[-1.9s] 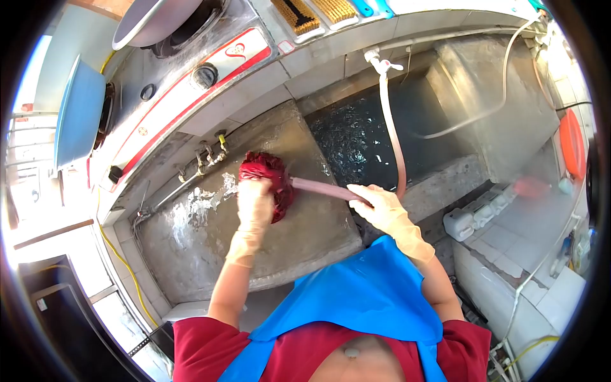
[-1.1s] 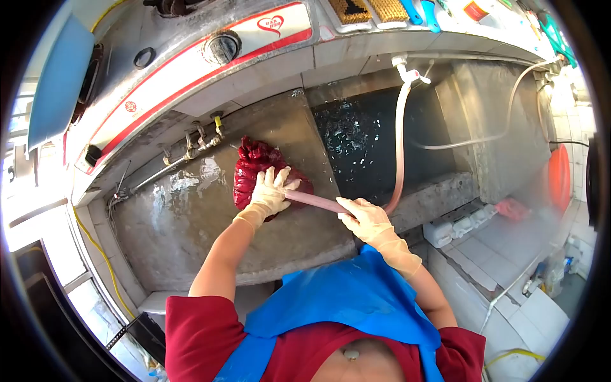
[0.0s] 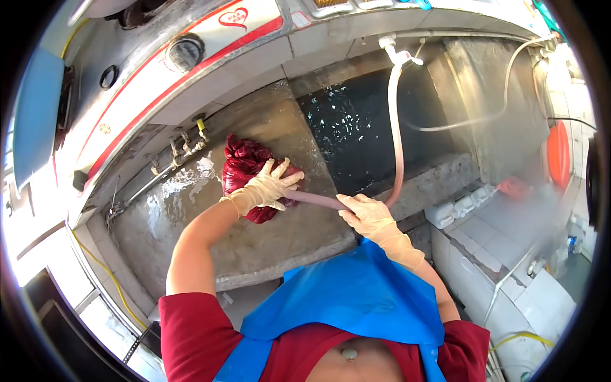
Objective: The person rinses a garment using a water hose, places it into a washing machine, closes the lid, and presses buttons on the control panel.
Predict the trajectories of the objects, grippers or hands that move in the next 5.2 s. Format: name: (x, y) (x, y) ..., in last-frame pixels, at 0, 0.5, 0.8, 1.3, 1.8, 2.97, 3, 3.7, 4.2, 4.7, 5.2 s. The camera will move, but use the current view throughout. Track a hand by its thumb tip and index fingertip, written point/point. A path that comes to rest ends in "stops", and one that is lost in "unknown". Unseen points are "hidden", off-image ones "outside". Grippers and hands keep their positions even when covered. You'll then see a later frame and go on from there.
dark red garment: (250, 175) (253, 175) (253, 175) (254, 174) (255, 172) (280, 175) (281, 174) (281, 176) (280, 181) stops
pink water hose: (399, 178) (400, 175) (411, 177) (408, 178) hidden (377, 161) (377, 159) (380, 159) (396, 172) (400, 168) (412, 165)
left hand: (283, 212)/(295, 188) (289, 194)/(297, 182) (293, 195)/(299, 178) (299, 202)/(304, 189) (300, 189)/(303, 185) (284, 189)/(278, 166) (283, 187)/(276, 166) (277, 168)/(271, 160) (296, 197)/(299, 164) (297, 181)/(294, 170) (313, 186)/(323, 154)
right hand: (343, 213)/(341, 196) (345, 212)/(343, 197) (359, 211)/(358, 196) (354, 210)/(353, 195) unknown

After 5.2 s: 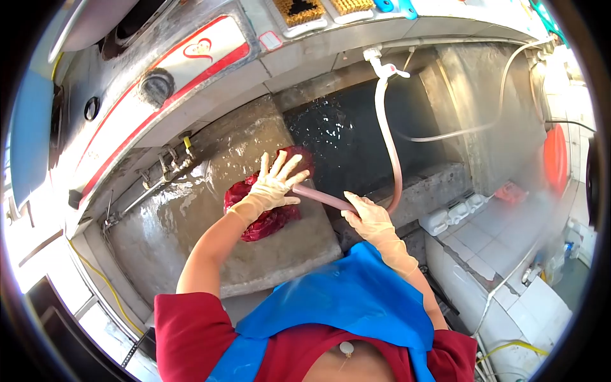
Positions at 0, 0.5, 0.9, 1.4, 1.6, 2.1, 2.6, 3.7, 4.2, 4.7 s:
dark red garment: (267, 199) (267, 201) (266, 202) (260, 202) (260, 208) (258, 207) (264, 201) (263, 195) (272, 214) outside
pink water hose: (397, 181) (396, 177) (392, 177) (394, 181) (384, 186) (383, 182) (405, 156) (372, 132) (372, 132) hidden
left hand: (297, 202)/(307, 171) (293, 191)/(293, 178) (292, 186)/(291, 179) (294, 189)/(299, 170) (274, 209)/(281, 189) (280, 201)/(279, 194) (274, 206)/(263, 180) (243, 222)/(212, 207) (260, 228)/(263, 198) (422, 374)/(435, 371)
right hand: (344, 213)/(347, 193) (342, 214)/(343, 194) (337, 210)/(339, 189) (342, 213)/(345, 191) (327, 222)/(328, 200) (325, 219)/(326, 198) (348, 188)/(351, 180) (405, 150)/(423, 122) (343, 360)/(342, 360) (338, 354)/(334, 349)

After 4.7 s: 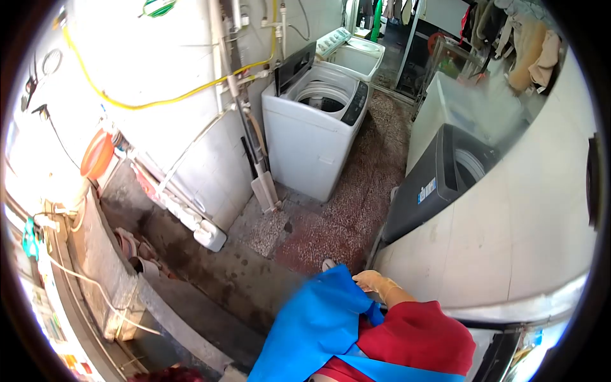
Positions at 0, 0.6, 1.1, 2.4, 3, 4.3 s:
dark red garment: (170, 375) (251, 58) (324, 84) (335, 122) stops
brown garment: hidden hidden hidden (315, 130) (316, 133) (328, 91)
left hand: (151, 378)/(139, 377) (236, 37)/(221, 33) (326, 64)/(321, 59) (315, 136)/(308, 131) (325, 141)/(318, 139) (364, 152)/(355, 162)
right hand: (355, 272)/(356, 277) (401, 242)/(398, 246) (403, 224)/(401, 231) (403, 204)/(407, 210) (397, 174)/(397, 179) (309, 74)/(301, 70)

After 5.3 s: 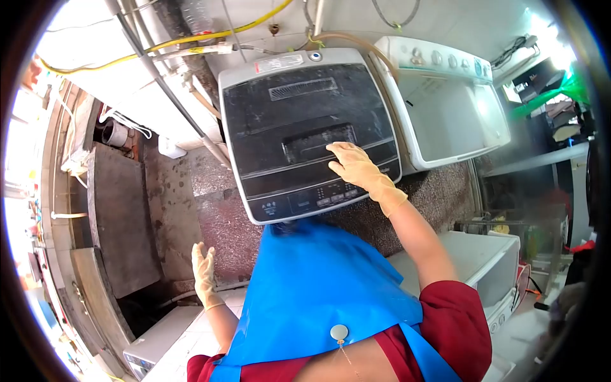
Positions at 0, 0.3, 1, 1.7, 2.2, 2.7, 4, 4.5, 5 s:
left hand: (212, 251)/(200, 244) (228, 268)/(220, 266) (228, 267)/(218, 266) (225, 259)/(220, 258) (230, 261)/(224, 261) (225, 242)/(222, 242) (207, 262)/(196, 257) (208, 257)/(196, 248) (221, 249)/(205, 243)
right hand: (335, 167)/(332, 151) (374, 199)/(377, 179) (372, 197)/(369, 174) (362, 207)/(356, 191) (360, 205)/(357, 188) (360, 205)/(358, 184) (360, 207)/(355, 189) stops

